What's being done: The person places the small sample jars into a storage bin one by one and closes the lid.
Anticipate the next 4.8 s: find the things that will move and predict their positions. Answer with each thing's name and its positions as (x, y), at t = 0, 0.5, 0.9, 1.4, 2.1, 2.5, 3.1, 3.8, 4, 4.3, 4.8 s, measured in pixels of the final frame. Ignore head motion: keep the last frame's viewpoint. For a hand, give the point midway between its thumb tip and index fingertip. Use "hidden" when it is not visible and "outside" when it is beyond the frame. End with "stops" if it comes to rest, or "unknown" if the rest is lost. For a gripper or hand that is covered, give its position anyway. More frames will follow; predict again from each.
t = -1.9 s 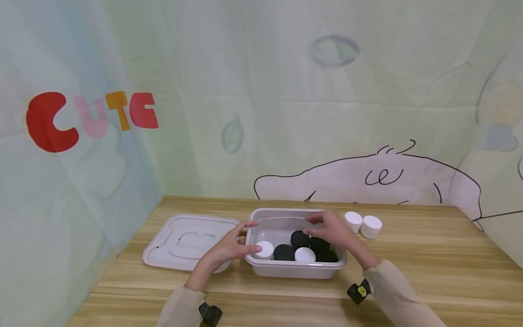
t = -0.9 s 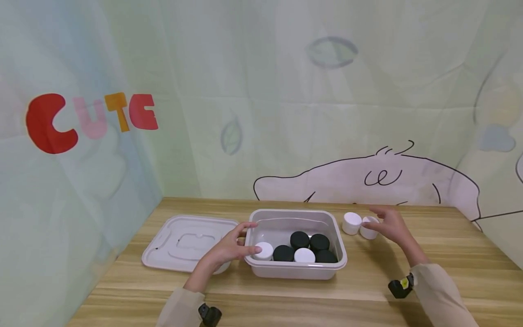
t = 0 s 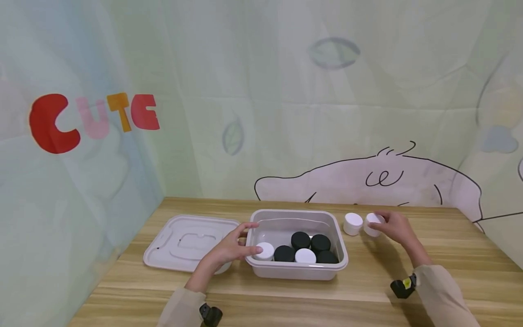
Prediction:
small white jar: (374, 224) (368, 214) (350, 210) (312, 219) (282, 230) (282, 235) (281, 240) stops
right hand: (360, 218) (354, 206) (335, 203) (298, 213) (267, 225) (267, 230) (268, 233) (321, 208) (332, 209) (338, 216) (341, 220)

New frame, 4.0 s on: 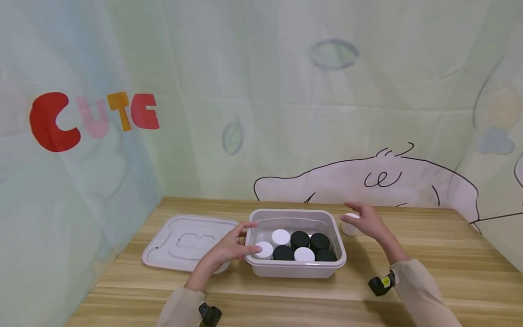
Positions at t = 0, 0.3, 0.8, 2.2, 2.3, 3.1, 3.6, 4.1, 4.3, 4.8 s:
small white jar: (351, 224) (351, 225) (351, 224) (287, 217) (282, 220) (262, 235) stops
left hand: (250, 234) (251, 233) (250, 233) (250, 234) (250, 233) (248, 231) (248, 231) (248, 232) (246, 230) (213, 220)
right hand: (331, 209) (337, 216) (339, 220) (277, 213) (270, 215) (251, 231) (253, 234) (253, 236) (253, 231) (232, 215)

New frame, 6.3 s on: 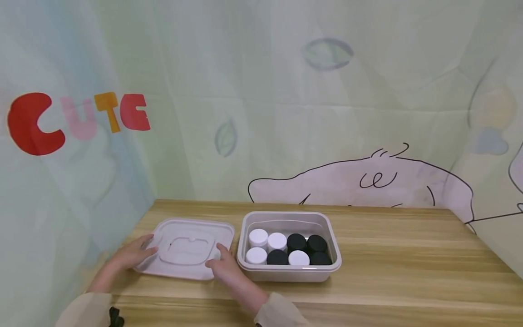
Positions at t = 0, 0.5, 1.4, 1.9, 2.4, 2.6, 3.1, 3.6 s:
white plastic bin lid: (186, 248) (182, 240) (230, 220) (276, 217) (299, 220) (302, 220) (297, 210) (294, 203)
right hand: (203, 250) (203, 239) (268, 218) (312, 212) (334, 216) (336, 216) (337, 207) (335, 209)

